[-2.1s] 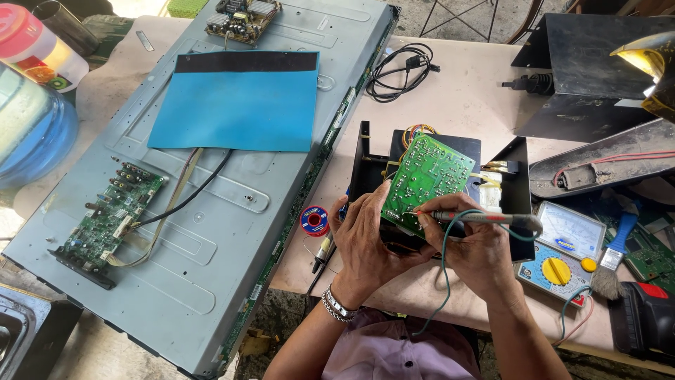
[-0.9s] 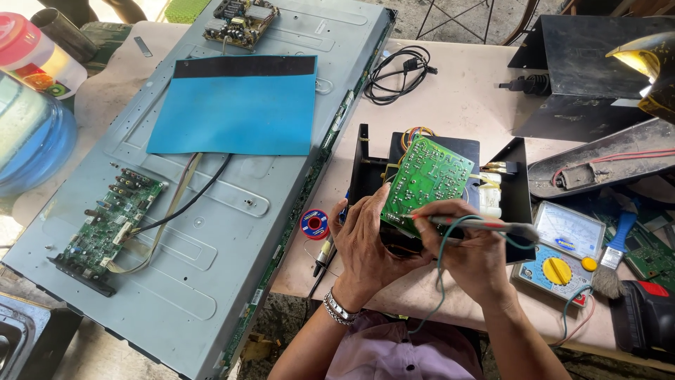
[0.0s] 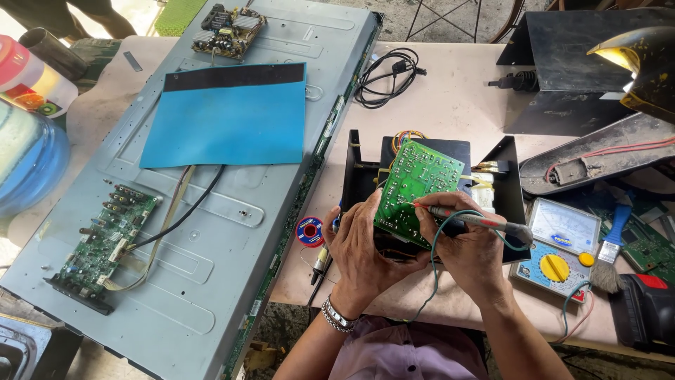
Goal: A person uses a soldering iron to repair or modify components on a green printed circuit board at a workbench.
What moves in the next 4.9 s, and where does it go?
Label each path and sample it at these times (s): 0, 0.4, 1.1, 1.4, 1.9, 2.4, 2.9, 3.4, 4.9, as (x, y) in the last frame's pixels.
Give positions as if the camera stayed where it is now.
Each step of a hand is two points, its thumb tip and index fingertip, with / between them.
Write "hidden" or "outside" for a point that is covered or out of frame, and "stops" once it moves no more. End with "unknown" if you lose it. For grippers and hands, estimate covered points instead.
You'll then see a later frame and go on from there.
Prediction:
soldering iron with teal cord: (472, 220) (469, 218) (469, 215) (470, 215) (477, 213) (481, 212) (478, 213) (476, 213) (508, 240)
right hand: (413, 208)/(417, 205) (414, 204)/(418, 201) (416, 203)/(419, 198) (414, 203)/(418, 198) (420, 207)/(425, 203) (424, 206)/(427, 202) (422, 206)/(427, 203) (424, 205)/(425, 200) (457, 221)/(459, 219)

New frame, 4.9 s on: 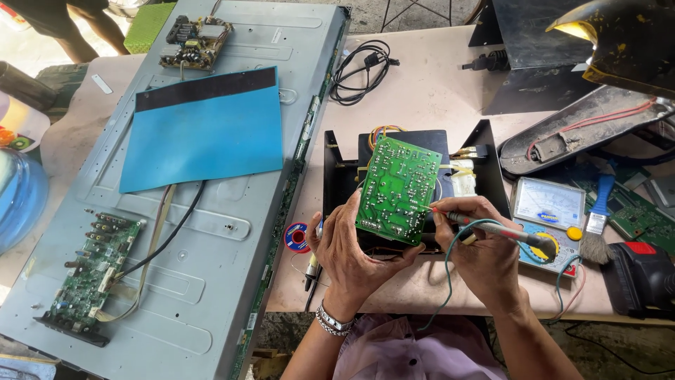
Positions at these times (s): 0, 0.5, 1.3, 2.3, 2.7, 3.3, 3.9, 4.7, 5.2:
soldering iron with teal cord: (487, 227) (493, 233) (487, 228) (487, 224) (491, 226) (536, 223) (500, 210) (493, 210) (492, 210)
right hand: (436, 213)/(437, 211) (434, 217)/(439, 213) (431, 214)/(435, 211) (430, 211)/(436, 207) (433, 211)/(437, 207) (516, 194)/(468, 186) (465, 178)/(458, 180) (462, 179)/(455, 181) (459, 178)/(452, 182)

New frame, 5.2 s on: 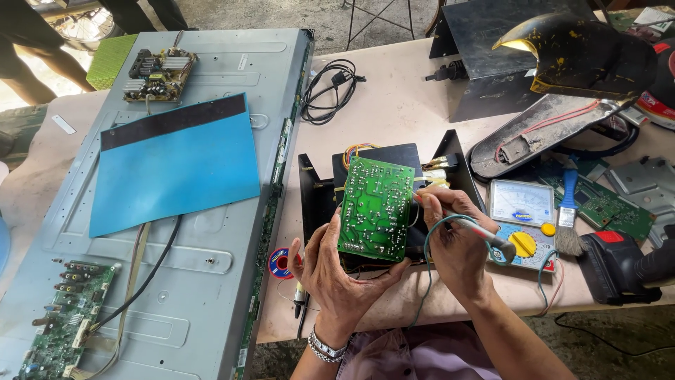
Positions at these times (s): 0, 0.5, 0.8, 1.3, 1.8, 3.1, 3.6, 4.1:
soldering iron with teal cord: (465, 223) (467, 211) (471, 209) (473, 204) (473, 203) (477, 195) stops
right hand: (430, 195)/(424, 199) (426, 189)/(421, 187) (435, 187)/(427, 188) (436, 185)/(428, 189) (436, 183)/(429, 188) (444, 178)/(430, 186) stops

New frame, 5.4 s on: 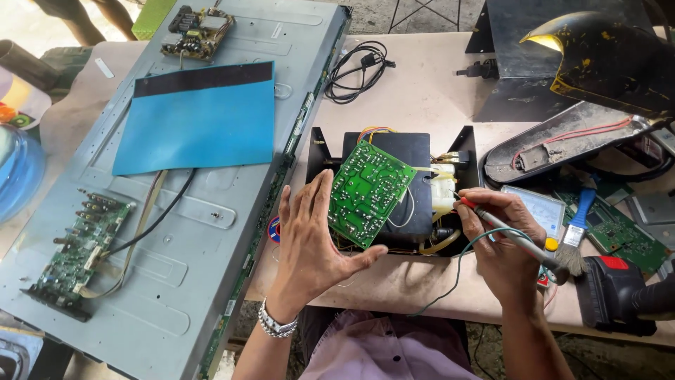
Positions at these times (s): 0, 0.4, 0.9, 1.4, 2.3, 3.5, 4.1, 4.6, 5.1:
green printed circuit board: (370, 194) (365, 194) (352, 190) (354, 189) (366, 199) (364, 190) stops
soldering iron with teal cord: (508, 232) (481, 248) (420, 242) (425, 238) (451, 252) (454, 231) (458, 228) (461, 225) (461, 223)
left hand: (386, 249)/(329, 173) (370, 235)/(328, 172) (353, 229)/(327, 173) (354, 230)/(323, 173) (367, 247)/(333, 172) (376, 230)/(343, 174) (376, 227)/(357, 179) stops
right hand: (462, 209)/(470, 197) (438, 209)/(448, 197) (371, 202)/(398, 185) (380, 198)/(415, 202) (418, 213)/(441, 199) (416, 200)/(419, 198) stops

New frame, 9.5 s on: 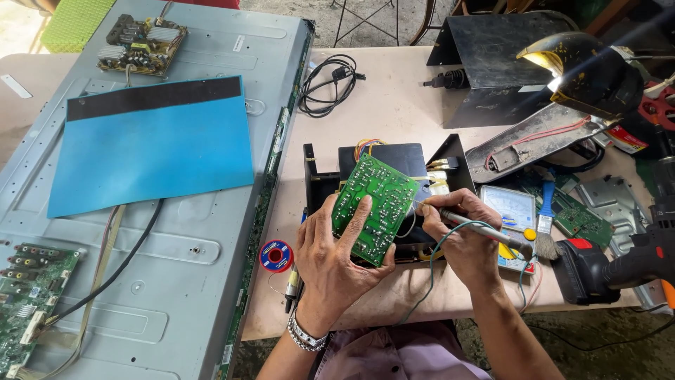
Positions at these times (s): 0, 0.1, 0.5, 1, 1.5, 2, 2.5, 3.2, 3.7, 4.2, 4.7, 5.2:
green printed circuit board: (374, 209) (375, 210) (378, 211) (392, 225) (400, 226) (406, 227) (404, 228) stops
soldering iron with teal cord: (477, 227) (473, 224) (483, 221) (493, 271) (518, 237) (518, 257) (518, 255) (515, 255) (513, 252) (511, 255) (512, 236) (509, 235)
left hand: (391, 242)/(369, 198) (393, 243)/(369, 199) (394, 251)/(375, 199) (382, 277)/(386, 203) (390, 275)/(396, 202) (404, 274)/(407, 206) (412, 273)/(409, 205) (413, 274)/(406, 204) (411, 270)/(404, 203) (411, 270)/(403, 202) (410, 269)/(403, 201) (406, 274)/(399, 205)
right hand: (428, 209)/(429, 206) (426, 207)/(429, 204) (428, 202)/(428, 198) (447, 246)/(451, 235) (456, 229)/(459, 222) (453, 243)/(461, 242) (451, 240)/(459, 241) (449, 238)/(459, 238) (448, 238)/(458, 238) (446, 238)/(457, 239) (449, 231)/(454, 228) (443, 231)/(449, 226)

